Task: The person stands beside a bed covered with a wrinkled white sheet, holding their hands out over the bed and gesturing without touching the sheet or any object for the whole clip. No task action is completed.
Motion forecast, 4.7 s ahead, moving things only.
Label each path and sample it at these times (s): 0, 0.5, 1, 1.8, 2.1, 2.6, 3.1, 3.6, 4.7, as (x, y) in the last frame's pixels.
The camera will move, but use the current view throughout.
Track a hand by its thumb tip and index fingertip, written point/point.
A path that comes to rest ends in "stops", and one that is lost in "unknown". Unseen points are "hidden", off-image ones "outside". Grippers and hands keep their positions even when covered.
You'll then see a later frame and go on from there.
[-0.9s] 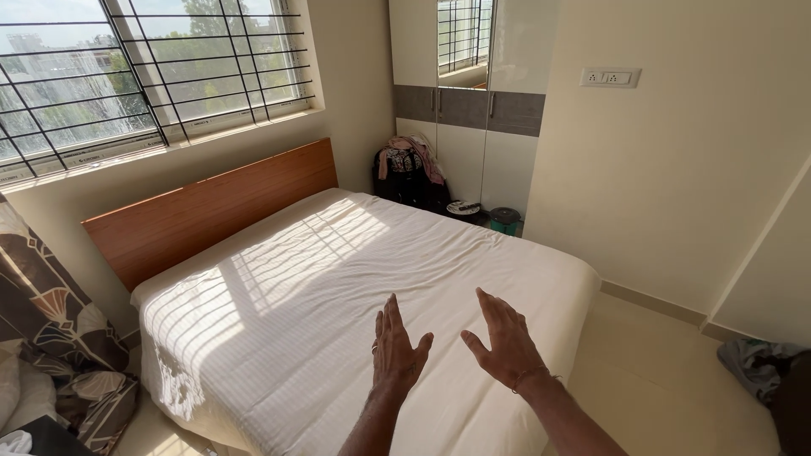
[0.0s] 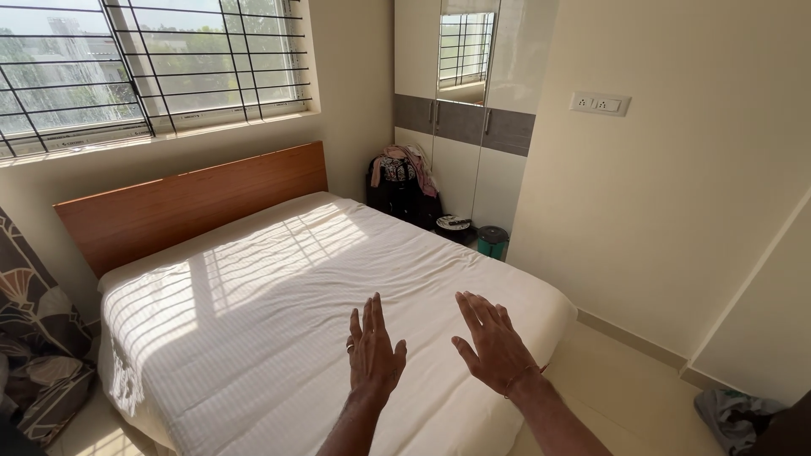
left hand: (400, 346)/(372, 297) (438, 342)/(391, 307) (419, 320)/(385, 291) (409, 297)/(381, 279) (394, 257)/(397, 270) (400, 245)/(413, 255) (431, 278)/(415, 253) (431, 283)/(416, 251) (435, 270)/(421, 247)
right hand: (456, 339)/(461, 293) (501, 287)/(495, 286) (495, 270)/(487, 281) (506, 243)/(468, 258) (520, 233)/(478, 250) (526, 232)/(488, 250) (519, 236)/(486, 256) stops

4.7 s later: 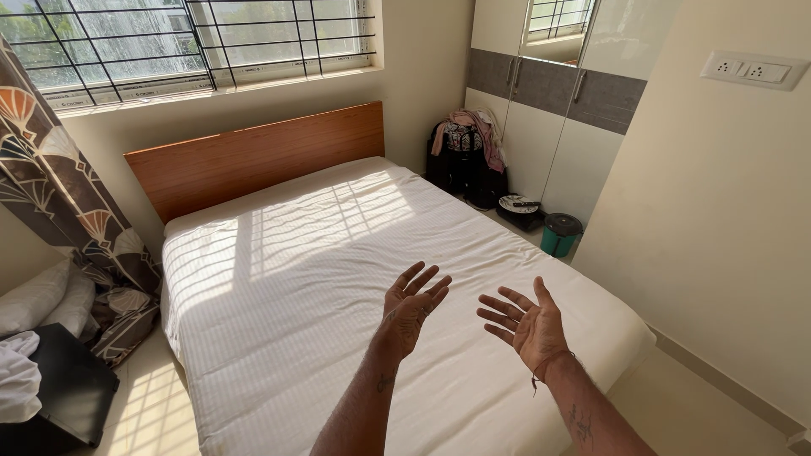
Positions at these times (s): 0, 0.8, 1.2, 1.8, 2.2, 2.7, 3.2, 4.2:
left hand: (430, 298)/(423, 263) (434, 302)/(424, 266) (437, 303)/(427, 268) (449, 307)/(432, 282) (450, 317)/(436, 290) (469, 302)/(455, 286) (487, 281)/(474, 271) (511, 244)/(495, 247)
right hand: (541, 276)/(499, 290) (541, 278)/(499, 291) (543, 278)/(500, 291) (545, 275)/(502, 290) (559, 272)/(517, 286) (578, 262)/(535, 276) (586, 249)/(549, 263) (599, 218)/(569, 237)

